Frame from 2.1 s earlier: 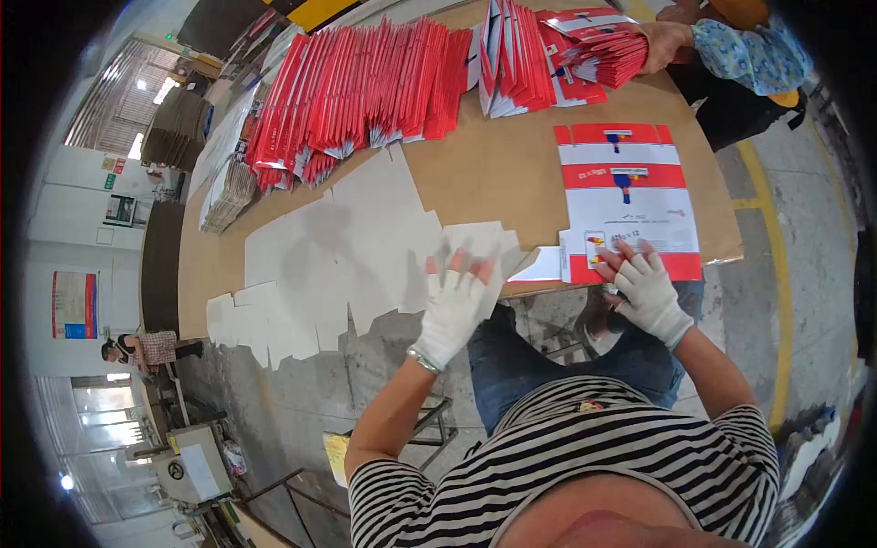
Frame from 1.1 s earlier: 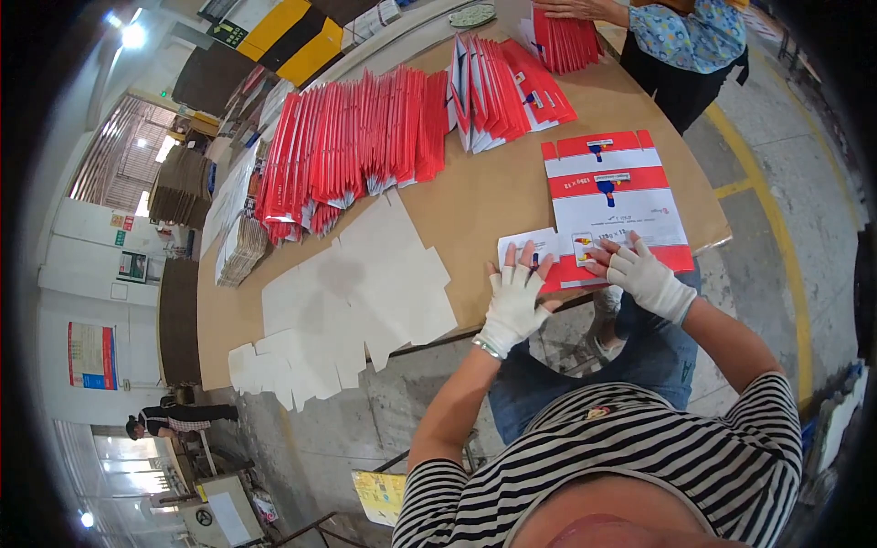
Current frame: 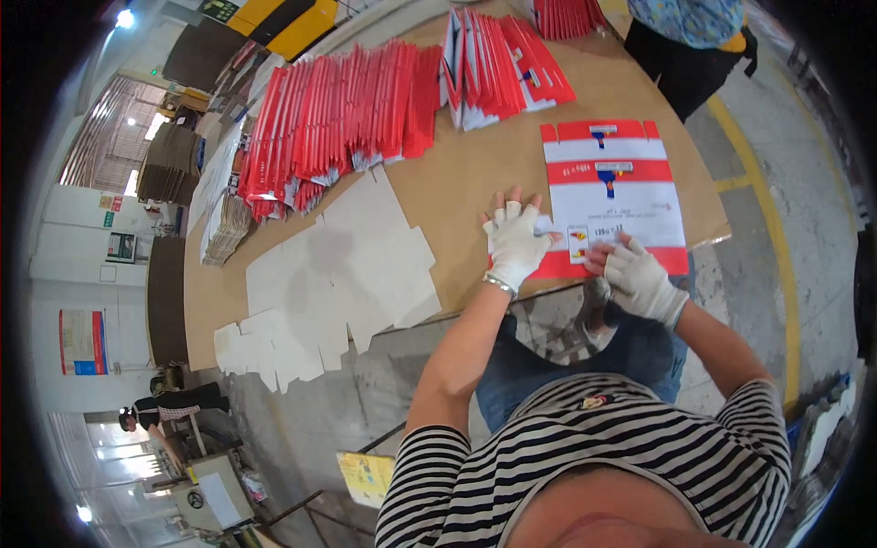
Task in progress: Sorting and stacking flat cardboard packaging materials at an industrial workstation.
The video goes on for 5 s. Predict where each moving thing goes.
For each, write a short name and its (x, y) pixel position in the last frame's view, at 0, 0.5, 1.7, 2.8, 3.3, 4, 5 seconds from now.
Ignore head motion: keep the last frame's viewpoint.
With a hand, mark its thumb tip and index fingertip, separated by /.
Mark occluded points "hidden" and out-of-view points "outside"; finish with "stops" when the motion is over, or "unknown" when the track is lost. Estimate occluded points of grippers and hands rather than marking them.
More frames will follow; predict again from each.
red and white carton blank: (611, 205) (618, 186) hidden hidden hidden hidden hidden
red and white carton blank: (367, 258) (367, 258) (354, 284) (318, 279) (376, 281) (467, 254) (557, 258)
left hand: (557, 244)/(538, 205) (610, 322)/(595, 264) (312, 378)/(301, 397) (254, 359)/(227, 354) (322, 367)/(304, 361) (370, 358)/(330, 349) (556, 273)/(550, 260)
right hand: (615, 294)/(591, 264) (699, 255)/(699, 241) (459, 325)/(418, 297) (440, 288)/(411, 266) (513, 306)/(485, 269) (578, 288)/(562, 275) (689, 305)/(707, 250)

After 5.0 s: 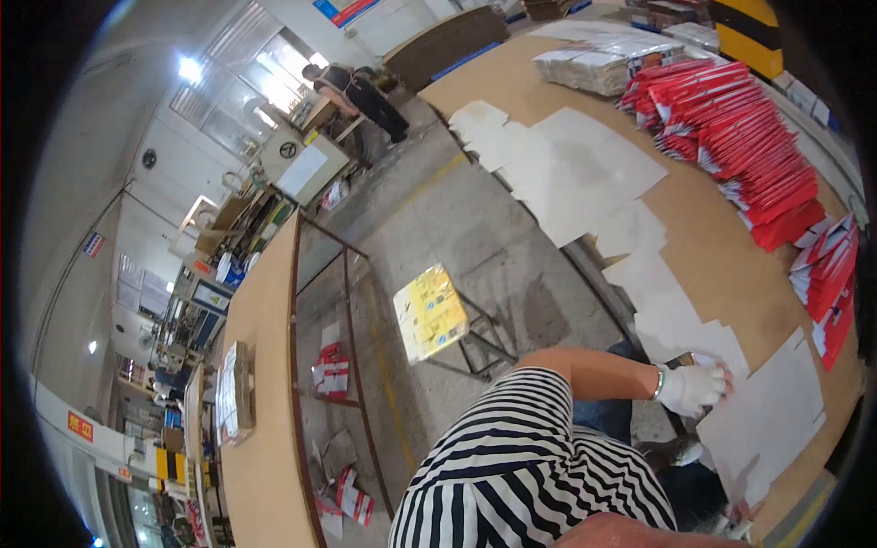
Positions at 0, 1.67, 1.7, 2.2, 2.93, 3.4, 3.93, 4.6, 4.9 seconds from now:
red and white carton blank: (740, 404) (782, 416) (782, 412) (777, 413) (778, 423) stops
left hand: (709, 407)/(718, 397) (660, 367)/(681, 371) (662, 366)/(681, 371) (691, 384)/(718, 355) (695, 331)/(674, 281) (700, 379)/(735, 366) (696, 409)/(732, 388) (711, 411)/(739, 375) (745, 391)/(762, 353)
right hand: (710, 532)/(755, 524) (740, 481)/(761, 462) (740, 480)/(761, 461) (706, 447)/(733, 418) (701, 449)/(729, 420) (723, 452)/(738, 418) (716, 451)/(728, 423) (702, 464)/(720, 436) (703, 484)/(712, 472)

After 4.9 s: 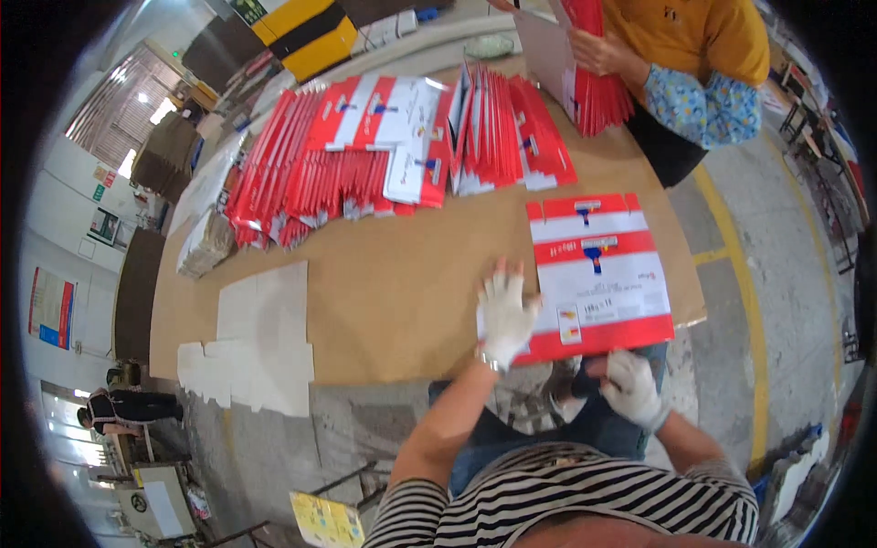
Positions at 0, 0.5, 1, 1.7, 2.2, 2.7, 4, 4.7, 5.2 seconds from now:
red and white carton blank: (593, 281) (636, 225) (593, 158) (555, 137) stops
red and white carton blank: (258, 345) (258, 345) (258, 345) (258, 345) (265, 337) (347, 317) (603, 283) (612, 265) (669, 292)
left hand: (542, 299)/(518, 261) (517, 349)/(505, 310) (470, 361)/(457, 326) (394, 343)/(368, 320) (320, 400)/(293, 370) (361, 389)/(364, 382) (542, 350)/(549, 335) (573, 342)/(586, 311) (596, 377)/(598, 336)
right hand: (605, 383)/(598, 372) (707, 302)/(701, 287) (644, 198)/(643, 191) (630, 187)/(628, 172) (663, 239)/(660, 216) (529, 344)/(523, 312) (668, 356)/(687, 323) (599, 357)/(598, 340) (641, 340)/(647, 321)

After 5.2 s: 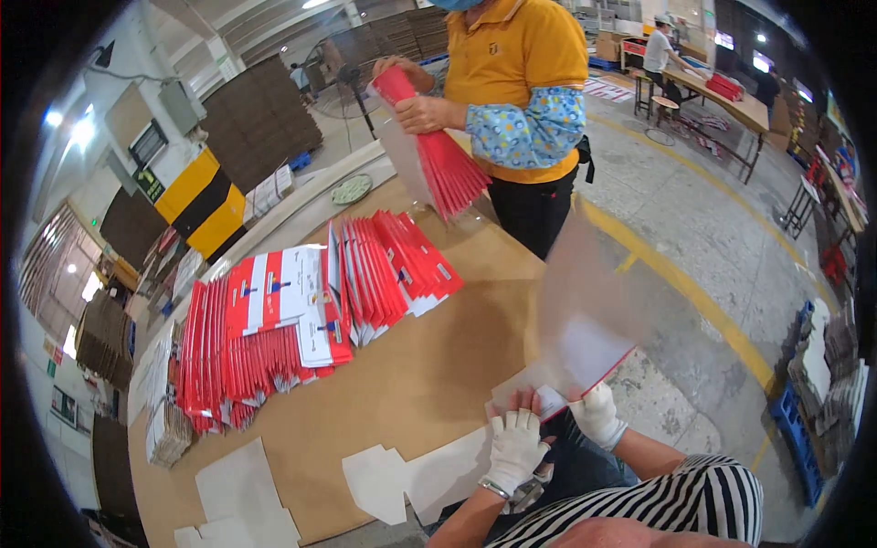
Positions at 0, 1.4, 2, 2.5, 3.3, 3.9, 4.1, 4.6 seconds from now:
red and white carton blank: (569, 342) (486, 376) (489, 376) (494, 373) (494, 370) stops
left hand: (551, 440)/(533, 409) (460, 497)/(431, 453) (408, 451)/(398, 446) (479, 457)/(460, 424) stops
right hand: (569, 392)/(566, 375) (528, 440)/(499, 417) (528, 437)/(500, 417) (528, 420)/(499, 418) (531, 432)/(504, 428) (533, 429)/(506, 424) stops

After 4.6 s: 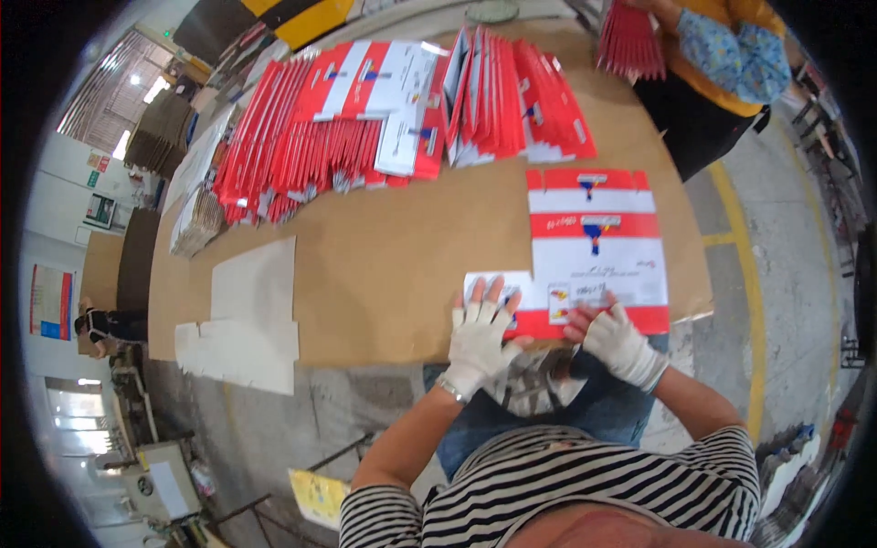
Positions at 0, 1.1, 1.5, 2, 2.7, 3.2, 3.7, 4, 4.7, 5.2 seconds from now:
red and white carton blank: (593, 258) (628, 246) (638, 173) (552, 100) stops
red and white carton blank: (249, 322) (249, 322) (249, 322) (249, 322) (272, 315) (268, 313) (273, 314) (279, 313) (318, 307) (313, 321)
pile of unfolded carton blanks: (247, 330) (247, 330) (247, 330) (247, 330) (269, 325) (264, 323) (270, 323) (277, 322) (308, 314) (306, 316)
left hand: (525, 341)/(516, 294) (599, 352)/(572, 307) (460, 331)/(442, 301) (467, 330)/(450, 300) (260, 362)/(270, 366) (251, 367)/(250, 365) (240, 367)/(247, 366) (251, 369)/(249, 369) (296, 375)/(292, 375) (371, 387)/(348, 376)
right hand: (588, 347)/(568, 328) (646, 352)/(647, 335) (713, 227)/(706, 201) (584, 115)/(580, 107) (682, 204)/(678, 187) (690, 251)/(697, 231) (691, 246)/(697, 228) (691, 246)/(696, 227) (385, 381)/(364, 375) (329, 351)/(322, 342)

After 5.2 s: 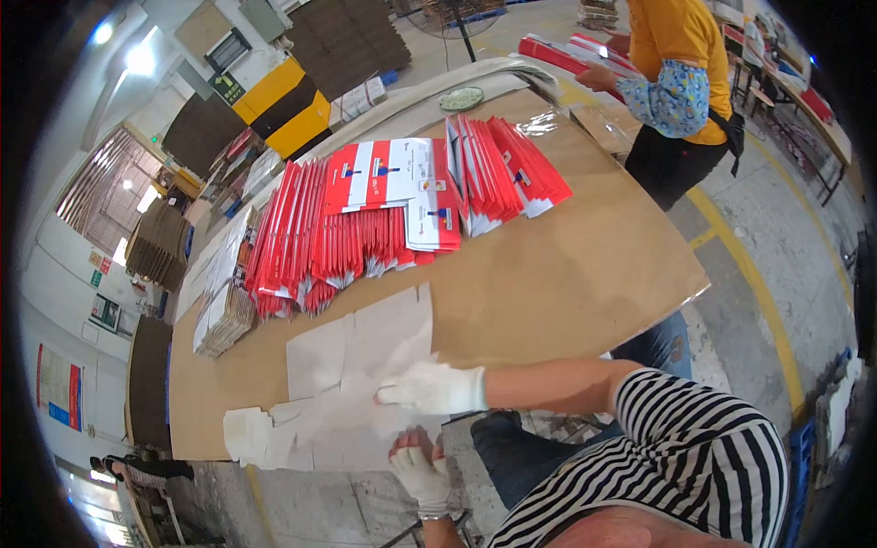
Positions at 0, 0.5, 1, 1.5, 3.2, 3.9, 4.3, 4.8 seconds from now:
red and white carton blank: (373, 390) (574, 319) (638, 294) (636, 273) (657, 276) (636, 266) stops
left hand: (435, 447)/(411, 441) (506, 428)/(497, 393) (564, 365)/(563, 346) (617, 348)/(617, 332) (556, 346)/(550, 334) (519, 369)/(448, 345) (528, 332)/(505, 323) (577, 356)/(577, 314)
right hand: (399, 408)/(389, 403) (655, 367)/(641, 364) (714, 339)/(705, 328) (697, 313)/(710, 274) (686, 302)/(677, 271) (636, 349)/(620, 319) (635, 349)/(619, 320) (639, 329)/(616, 313)

